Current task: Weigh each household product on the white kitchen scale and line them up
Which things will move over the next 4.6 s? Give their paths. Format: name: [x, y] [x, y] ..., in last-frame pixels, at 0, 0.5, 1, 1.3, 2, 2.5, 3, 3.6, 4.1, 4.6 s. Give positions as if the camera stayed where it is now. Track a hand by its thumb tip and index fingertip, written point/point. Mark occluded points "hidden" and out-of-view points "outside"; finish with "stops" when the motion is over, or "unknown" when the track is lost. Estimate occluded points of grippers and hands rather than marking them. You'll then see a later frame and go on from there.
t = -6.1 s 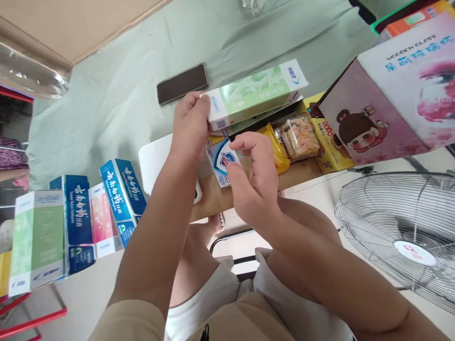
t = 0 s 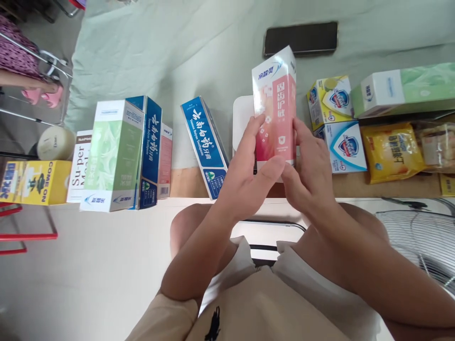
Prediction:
pink and white toothpaste box: [275, 112] [278, 121] [276, 125] [277, 125] [317, 106] [360, 120] [346, 117] stops
left hand: [282, 153]/[271, 115] [285, 149]/[278, 116] [253, 134]/[246, 117] [244, 130]/[226, 116] [334, 191]/[321, 117] [391, 182]/[380, 121] [352, 175]/[348, 122] [362, 178]/[333, 132] [233, 150]/[217, 115] [79, 167]/[82, 135]
right hand: [280, 163]/[290, 119] [289, 154]/[292, 119] [284, 153]/[288, 118] [284, 154]/[290, 118] [310, 166]/[340, 109] [356, 163]/[377, 118] [357, 174]/[356, 134] [380, 167]/[433, 111] [267, 199]/[257, 186] [185, 202]/[158, 189]

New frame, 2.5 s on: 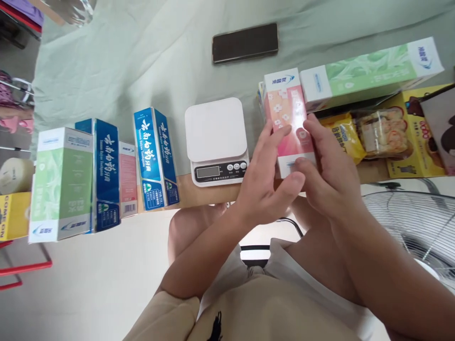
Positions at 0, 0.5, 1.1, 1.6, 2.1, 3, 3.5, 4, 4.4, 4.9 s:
green and white toothpaste box: [60, 185] [60, 185] [60, 185] [60, 185] [60, 185] [64, 193] [58, 180] [209, 141] [213, 138] [211, 138]
left hand: [304, 184]/[296, 125] [297, 175]/[283, 125] [302, 177]/[277, 134] [135, 177]/[129, 142] outside outside/[35, 202] outside/[17, 189] [200, 156]/[207, 142] [202, 148]/[201, 140] [189, 145]/[201, 138]
right hand: [294, 163]/[302, 119] [303, 173]/[296, 134] [315, 165]/[339, 111] [207, 211]/[181, 205] [133, 224]/[95, 218] [86, 253]/[55, 229] [89, 253]/[42, 249] [225, 192]/[215, 183] [235, 182]/[233, 165] [232, 181]/[229, 163]

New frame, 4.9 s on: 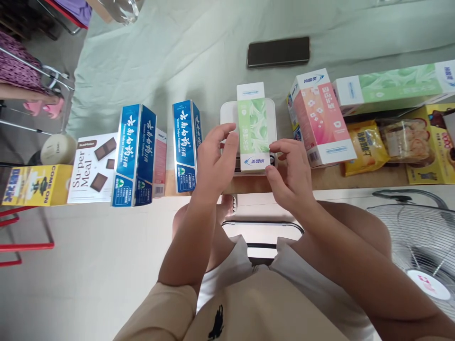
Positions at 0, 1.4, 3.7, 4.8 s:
green and white toothpaste box: [253, 127] [374, 64] [427, 68] [433, 64]
left hand: [235, 131]/[241, 127] [283, 135]/[274, 100] [330, 119]/[311, 90] [364, 127]/[356, 97]
right hand: [267, 167]/[267, 151] [302, 165]/[314, 147] [372, 107]/[404, 70] [370, 114]/[393, 64]

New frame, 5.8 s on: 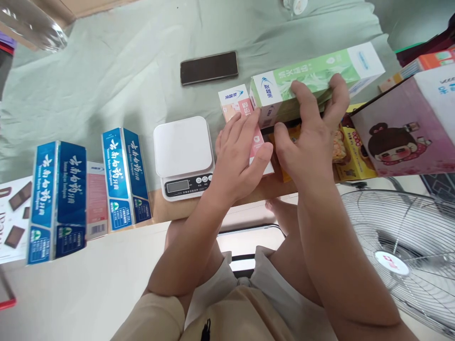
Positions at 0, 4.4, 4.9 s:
green and white toothpaste box: [316, 81] [301, 88] [301, 88]
blue Yunnan Baiyao toothpaste box: [57, 201] [171, 142] [145, 151]
left hand: [269, 147]/[267, 109] [148, 161]/[147, 148] [102, 163]/[119, 150]
right hand: [283, 128]/[287, 87] [188, 175]/[177, 146] [169, 182]/[161, 155]

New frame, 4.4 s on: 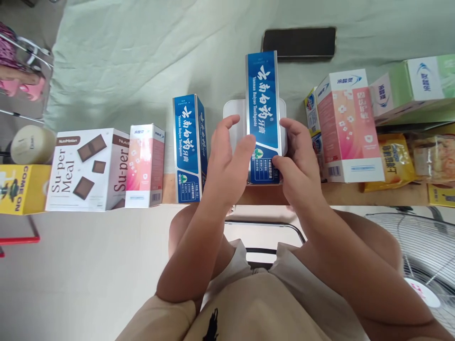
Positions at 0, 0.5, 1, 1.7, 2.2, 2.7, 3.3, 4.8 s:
blue Yunnan Baiyao toothpaste box: [189, 148] [189, 148] [189, 148] [189, 148] [189, 148] [189, 148] [189, 148] [151, 124]
blue Yunnan Baiyao toothpaste box: [263, 117] [234, 122] [228, 122] [229, 119] [273, 108] [319, 124] [322, 127] [254, 146]
left hand: [248, 133]/[239, 118] [216, 123]/[221, 113] [161, 133]/[158, 164] [243, 146]/[233, 118] [286, 151]/[280, 110] [305, 138]/[321, 121] [287, 136]/[304, 124] [190, 165]/[154, 115]
right hand: [272, 157]/[276, 122] [256, 160]/[256, 129] [230, 184]/[228, 173] [247, 169]/[240, 147] [266, 173]/[261, 144] [288, 171]/[293, 142] [277, 185]/[266, 159] [189, 205]/[188, 163]

